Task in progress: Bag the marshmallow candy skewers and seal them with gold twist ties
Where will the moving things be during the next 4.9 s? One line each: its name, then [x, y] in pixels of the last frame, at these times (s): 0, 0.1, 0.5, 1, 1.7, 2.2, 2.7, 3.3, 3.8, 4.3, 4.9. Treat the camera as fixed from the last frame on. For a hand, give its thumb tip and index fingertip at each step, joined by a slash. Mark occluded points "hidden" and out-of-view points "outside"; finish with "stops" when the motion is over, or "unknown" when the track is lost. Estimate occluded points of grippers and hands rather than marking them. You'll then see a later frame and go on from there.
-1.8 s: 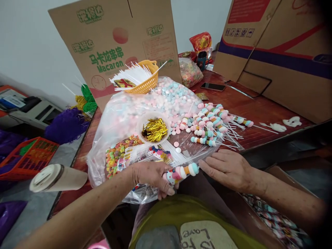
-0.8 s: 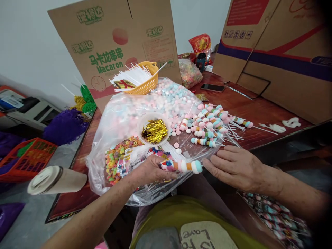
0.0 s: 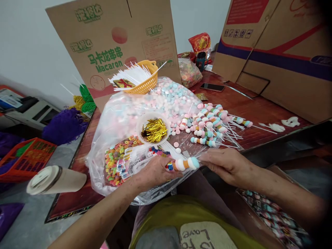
pastel marshmallow skewer: [184, 165] [184, 168] [181, 161] [183, 168] [182, 176] [184, 176] [181, 171] [182, 174] [180, 173] [180, 170] [181, 170]
clear printed candy bag: [170, 166] [173, 171] [171, 168] [174, 175] [162, 191] [170, 178] [171, 172] [170, 174] [169, 175] [168, 171] [168, 171]
left hand: [181, 175]/[177, 172] [181, 178]/[176, 176] [181, 181]/[175, 176] [187, 197]/[177, 189] [189, 197]/[187, 181] [179, 198]/[175, 188] [181, 187]/[175, 175] [191, 192]/[178, 178] [179, 199]/[177, 174] [171, 179]/[164, 172] [179, 185]/[166, 177]
right hand: [207, 163]/[201, 166] [203, 164]/[202, 170] [204, 149]/[200, 153] [200, 155]/[198, 157] [196, 171]/[197, 175] [207, 174]/[200, 172] [204, 169]/[198, 173] [204, 173]/[197, 175] [199, 168]/[196, 171] [200, 167]/[198, 173] [204, 165]/[199, 168]

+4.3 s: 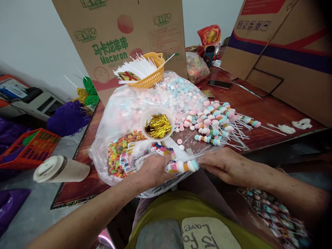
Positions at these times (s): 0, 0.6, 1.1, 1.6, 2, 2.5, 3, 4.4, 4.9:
left hand: [175, 175]/[167, 168] [183, 181]/[170, 173] [187, 195]/[176, 187] [186, 170]/[174, 161] [190, 186]/[185, 161] [176, 166]/[175, 161] [180, 173]/[169, 167] [184, 184]/[178, 173] [186, 193]/[187, 171]
right hand: [205, 165]/[203, 171] [210, 163]/[204, 166] [212, 166]/[204, 164] [208, 167]/[200, 168] [201, 164]/[196, 166] [210, 160]/[203, 163] [214, 167]/[205, 166] unknown

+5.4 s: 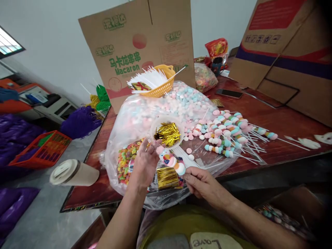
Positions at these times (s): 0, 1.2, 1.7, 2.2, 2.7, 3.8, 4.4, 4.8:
pastel marshmallow skewer: [176, 165] [169, 171] [169, 168] [166, 169] [170, 168] [169, 170] [175, 171] [183, 170]
clear printed candy bag: [166, 156] [158, 163] [158, 161] [155, 160] [157, 159] [161, 162] [164, 173] [171, 169]
left hand: [148, 151]/[152, 141] [148, 142]/[154, 138] [149, 144]/[157, 153] [144, 145]/[151, 141] [144, 146]/[157, 153] [151, 147]/[165, 155] [166, 194]/[168, 171] [173, 178]/[167, 172]
right hand: [184, 175]/[190, 188] [182, 180]/[186, 192] [184, 179]/[178, 176] [176, 178]/[185, 191] [183, 178]/[180, 182] [179, 180]/[178, 189] [196, 172]/[187, 170] [208, 173]/[201, 175]

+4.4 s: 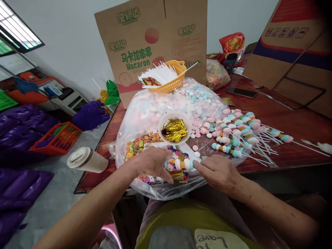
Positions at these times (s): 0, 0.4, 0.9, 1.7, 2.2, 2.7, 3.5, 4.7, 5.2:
pastel marshmallow skewer: [181, 165] [189, 164] [190, 166] [191, 168] [187, 166] [188, 171] [190, 170] [182, 152] [180, 152]
clear printed candy bag: [170, 165] [177, 162] [178, 166] [182, 167] [183, 165] [185, 171] hidden [177, 140] [173, 144]
left hand: [172, 185]/[174, 164] [178, 171]/[173, 166] [187, 182]/[178, 174] [189, 176]/[184, 172] [188, 172]/[187, 169] [192, 188]/[185, 180] [194, 184]/[193, 178] [161, 141]/[169, 141] [191, 169]/[194, 176]
right hand: [202, 167]/[193, 164] [214, 168]/[207, 170] [215, 167]/[205, 166] [211, 175]/[213, 181] [202, 170]/[189, 161] [200, 173]/[191, 173] [209, 170]/[212, 177] [191, 169]/[196, 181] [192, 165]/[193, 173]

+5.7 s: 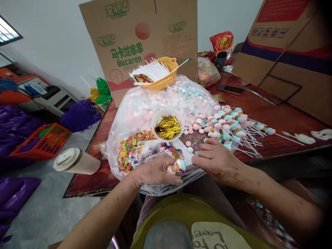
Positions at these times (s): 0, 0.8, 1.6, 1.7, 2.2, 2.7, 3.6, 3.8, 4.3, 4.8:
pastel marshmallow skewer: [177, 166] [187, 165] [186, 165] [186, 163] [188, 169] [186, 166] [180, 167] [182, 168] [179, 172] [182, 174]
clear printed candy bag: [172, 168] [183, 165] [182, 164] [182, 163] [184, 169] [181, 167] [176, 166] [178, 168] [177, 172] [177, 173]
left hand: [185, 181]/[187, 179] [185, 172]/[188, 162] [189, 169]/[184, 170] [187, 168]/[181, 170] [187, 170]/[189, 173] [182, 169]/[180, 167] [179, 175]/[169, 169] [182, 177]/[173, 169] [183, 181]/[176, 172] [183, 187]/[176, 182]
right hand: [200, 160]/[195, 163] [203, 170]/[194, 168] [202, 167]/[197, 169] [200, 168]/[192, 162] [200, 170]/[194, 169] [200, 168]/[192, 166] [196, 166]/[188, 165] [189, 162]/[189, 163] [185, 172]/[189, 172] [187, 152]/[190, 156]

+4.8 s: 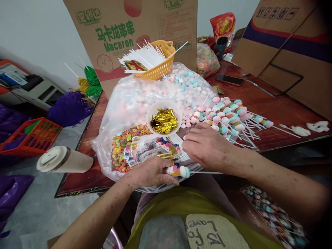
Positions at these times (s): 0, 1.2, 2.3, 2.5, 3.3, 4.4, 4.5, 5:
pastel marshmallow skewer: [178, 172] [174, 170] [177, 170] [170, 166] [175, 169] [172, 168] [172, 170] [165, 190]
clear printed candy bag: [173, 171] [168, 170] [173, 172] [166, 168] [170, 174] [168, 171] [168, 174] [161, 196]
left hand: [180, 185]/[172, 179] [175, 183]/[172, 178] [177, 178]/[169, 177] [173, 174]/[169, 169] [187, 178]/[187, 158] [168, 164]/[173, 163] [169, 167]/[176, 167] [178, 172]/[174, 176]
right hand: [183, 149]/[187, 152] [186, 158]/[184, 159] [186, 149]/[186, 154] [204, 141]/[198, 136] [184, 157]/[179, 158] [182, 151]/[175, 150] [182, 151]/[174, 151] [180, 160]/[167, 158]

